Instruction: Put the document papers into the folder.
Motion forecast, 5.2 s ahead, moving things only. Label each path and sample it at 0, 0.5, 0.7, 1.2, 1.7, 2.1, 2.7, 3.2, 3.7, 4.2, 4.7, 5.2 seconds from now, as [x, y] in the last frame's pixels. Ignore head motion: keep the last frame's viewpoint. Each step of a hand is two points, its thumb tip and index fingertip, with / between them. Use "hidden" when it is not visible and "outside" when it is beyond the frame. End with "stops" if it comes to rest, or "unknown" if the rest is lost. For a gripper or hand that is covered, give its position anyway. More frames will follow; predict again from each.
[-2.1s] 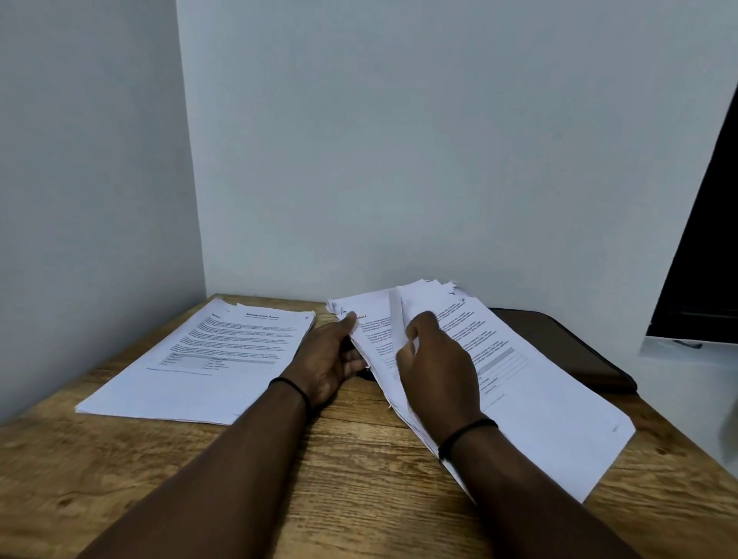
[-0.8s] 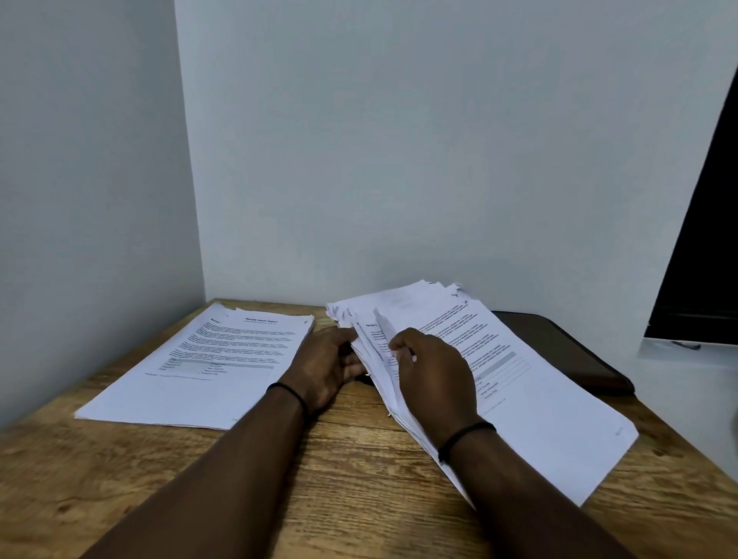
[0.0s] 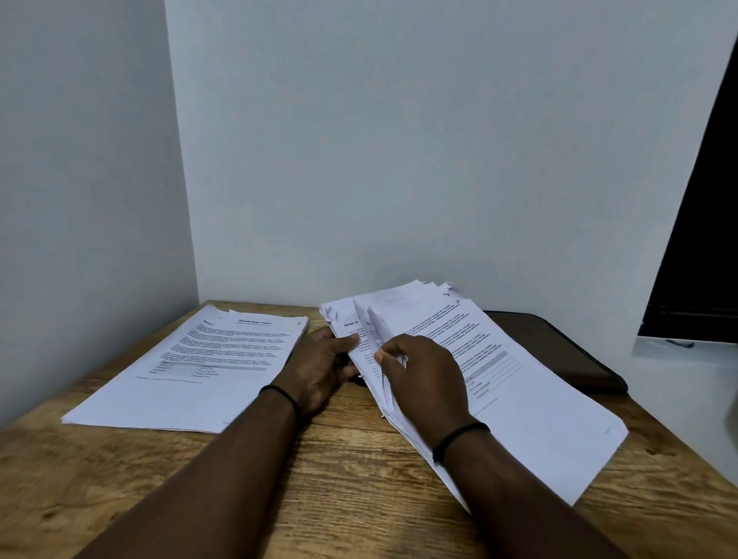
thin stack of papers with title page: [204, 365] [204, 365] [204, 365] [204, 365] [204, 365] [204, 365] [211, 346] [233, 245] [233, 206] [220, 293] [214, 361] [207, 360]
thick loose stack of printed papers: [477, 384] [477, 385] [482, 384] [503, 390] stops
single printed sheet: hidden hidden [361, 329] [375, 342] [302, 255] [300, 268] [356, 262] [370, 213] hidden hidden hidden hidden
left hand: [362, 342]/[368, 328] [357, 327]/[332, 308] [370, 327]/[353, 362] [329, 273]/[325, 286] [196, 168]/[196, 188] [148, 328]/[126, 329] [161, 329]/[157, 332] [171, 250]/[184, 252] [158, 213]/[155, 207] [173, 315]/[177, 310] [167, 350]/[137, 341] [306, 328]/[300, 361]
right hand: [381, 348]/[383, 348] [393, 347]/[394, 352] [394, 337]/[396, 342] [401, 374]/[401, 359] [353, 261]/[375, 239] [341, 241]/[336, 242] [407, 247]/[403, 239] [352, 225]/[330, 230] [290, 206]/[299, 182] [234, 331]/[265, 316] [253, 346]/[272, 337] [321, 322]/[329, 343]

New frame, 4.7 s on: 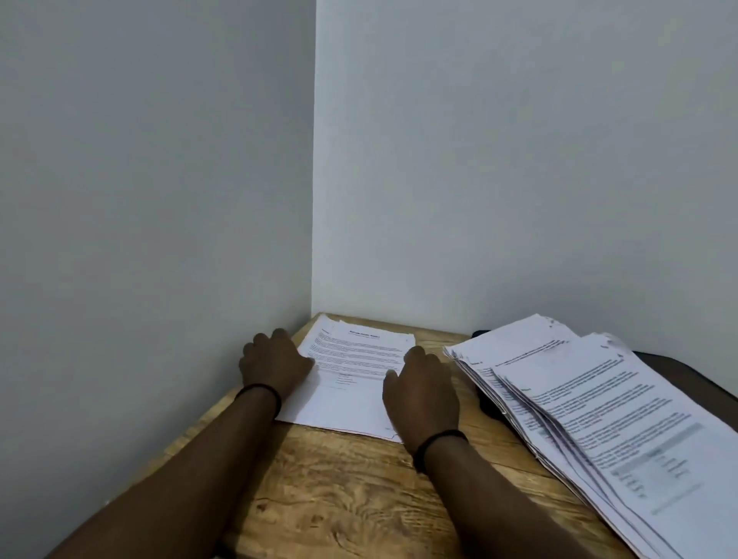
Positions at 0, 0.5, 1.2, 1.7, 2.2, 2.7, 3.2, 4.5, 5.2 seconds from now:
left hand: [310, 360]/[284, 349] [451, 356]/[441, 387] [494, 373]/[506, 366] [492, 346]/[508, 363] [478, 344]/[503, 361] [490, 347]/[505, 361] [487, 358]/[504, 362] [485, 328]/[514, 356] [486, 359]/[506, 365]
right hand: [394, 367]/[406, 358] [482, 355]/[486, 376] [551, 366]/[545, 380] [526, 364]/[541, 394] [526, 365]/[514, 356] [514, 363]/[524, 381] [550, 361]/[529, 342] [516, 366]/[519, 385] [556, 361]/[550, 324]

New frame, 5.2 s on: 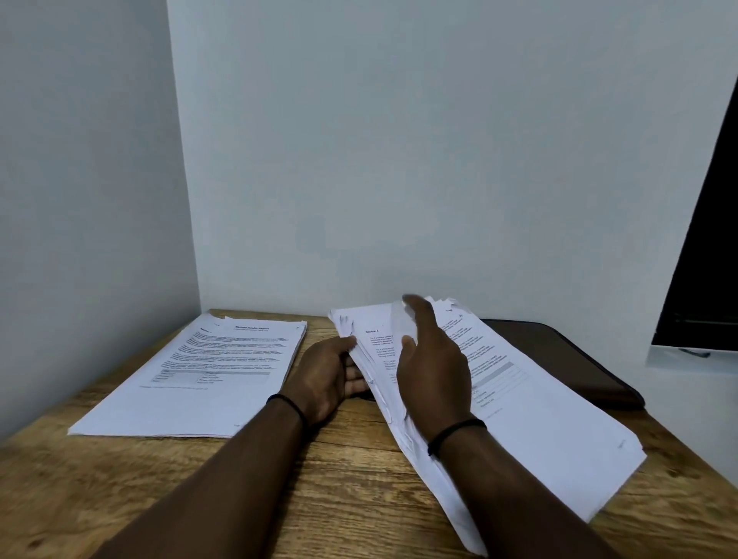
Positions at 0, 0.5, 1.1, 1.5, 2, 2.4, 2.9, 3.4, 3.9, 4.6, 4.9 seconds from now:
left hand: [354, 341]/[376, 345] [360, 347]/[378, 345] [358, 341]/[376, 342] [357, 339]/[375, 340] [353, 336]/[374, 337] [354, 339]/[376, 342] [356, 337]/[377, 340] [354, 333]/[376, 340] [365, 326]/[383, 338] [354, 314]/[351, 305] [391, 322]/[376, 325]
right hand: [409, 335]/[404, 298] [384, 349]/[388, 364] [390, 347]/[387, 342] [408, 340]/[404, 329] [381, 344]/[386, 351] [378, 343]/[394, 360] [387, 346]/[386, 318] [366, 353]/[380, 347] [379, 347]/[394, 364] [399, 328]/[403, 353] [412, 328]/[405, 353]

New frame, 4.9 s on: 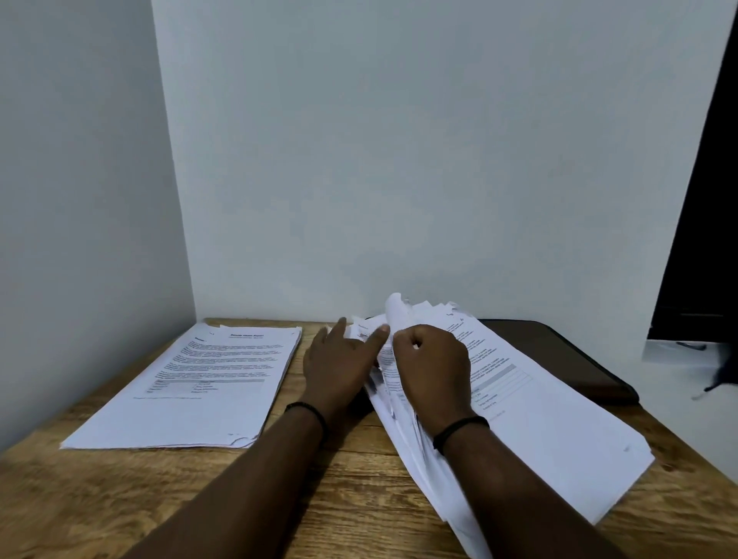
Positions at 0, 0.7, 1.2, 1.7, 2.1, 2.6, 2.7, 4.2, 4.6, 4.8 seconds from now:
thin stack of papers with title page: [199, 383] [199, 383] [199, 383] [199, 383] [171, 331] [209, 275] [197, 275] [221, 368] [213, 370] [213, 370]
single printed sheet: [378, 352] [351, 316] [239, 282] [304, 286] [328, 277] [325, 374] hidden hidden hidden hidden
left hand: [385, 326]/[371, 329] [293, 254]/[303, 267] [81, 218]/[113, 244] [181, 384]/[154, 380] [147, 328]/[137, 334] [164, 282]/[186, 280] [171, 286]/[180, 285] [179, 361]/[150, 359] [227, 333]/[210, 363] [323, 351]/[317, 382]
right hand: [406, 331]/[400, 357] [390, 344]/[399, 306] [307, 268]/[306, 280] [344, 273]/[336, 257] [369, 281]/[367, 249] [321, 241]/[291, 266] [309, 201]/[280, 247] [235, 368]/[273, 380] [298, 340]/[308, 349] [370, 338]/[380, 342]

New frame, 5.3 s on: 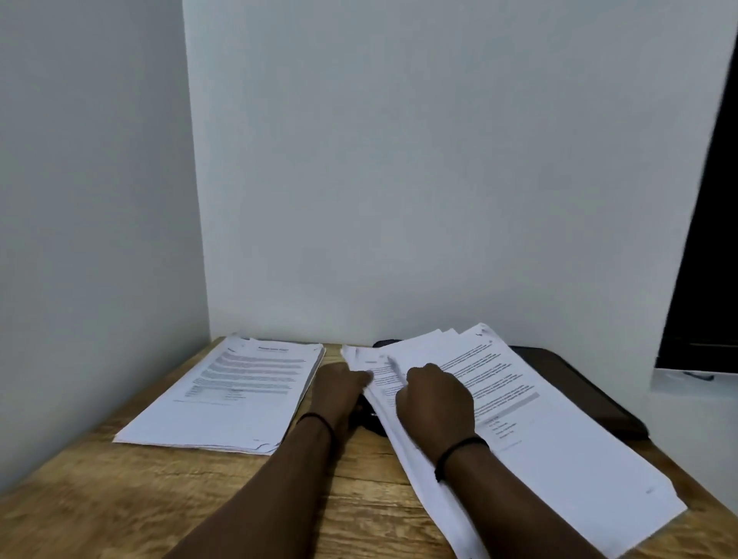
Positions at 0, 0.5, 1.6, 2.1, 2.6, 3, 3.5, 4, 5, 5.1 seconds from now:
thick loose stack of printed papers: [507, 426] [479, 421] [478, 423] [478, 423] [481, 424] [480, 424] [482, 424] [487, 427] stops
left hand: [369, 383]/[369, 386] [361, 369]/[367, 362] [365, 368]/[373, 358] [364, 354]/[376, 352] [363, 355]/[375, 354] [365, 367]/[373, 362] [366, 376]/[377, 363] [366, 352]/[375, 357] [365, 362]/[376, 361] [364, 364]/[375, 360]
right hand: [408, 380]/[410, 390] [402, 363]/[384, 340] [395, 374]/[375, 347] [385, 372]/[386, 367] [385, 372]/[396, 375] [385, 367]/[388, 373] [369, 375]/[384, 378] [384, 372]/[404, 393] [398, 365]/[413, 386] [402, 366]/[403, 362]

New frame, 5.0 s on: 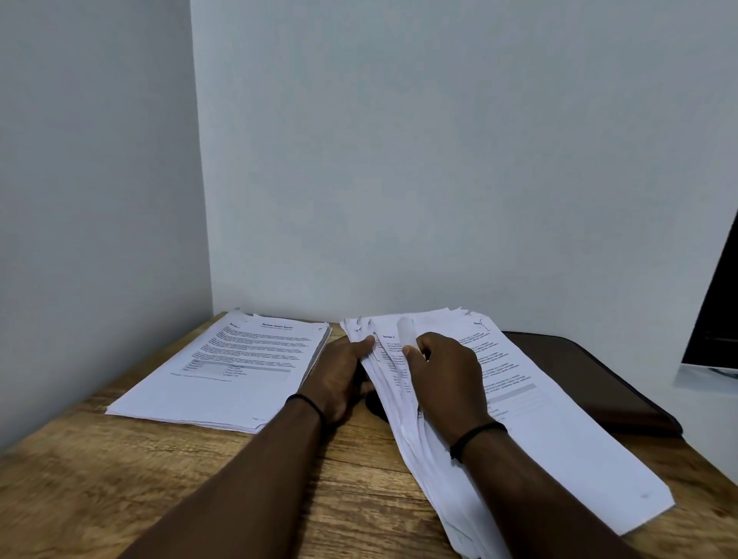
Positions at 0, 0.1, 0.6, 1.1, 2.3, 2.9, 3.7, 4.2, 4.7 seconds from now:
right hand: [411, 345]/[427, 368] [415, 346]/[416, 342] [427, 350]/[413, 307] [411, 351]/[415, 371] [417, 348]/[418, 322] [402, 353]/[406, 368] [397, 362]/[398, 355] [419, 355]/[415, 334] [417, 360]/[403, 313]

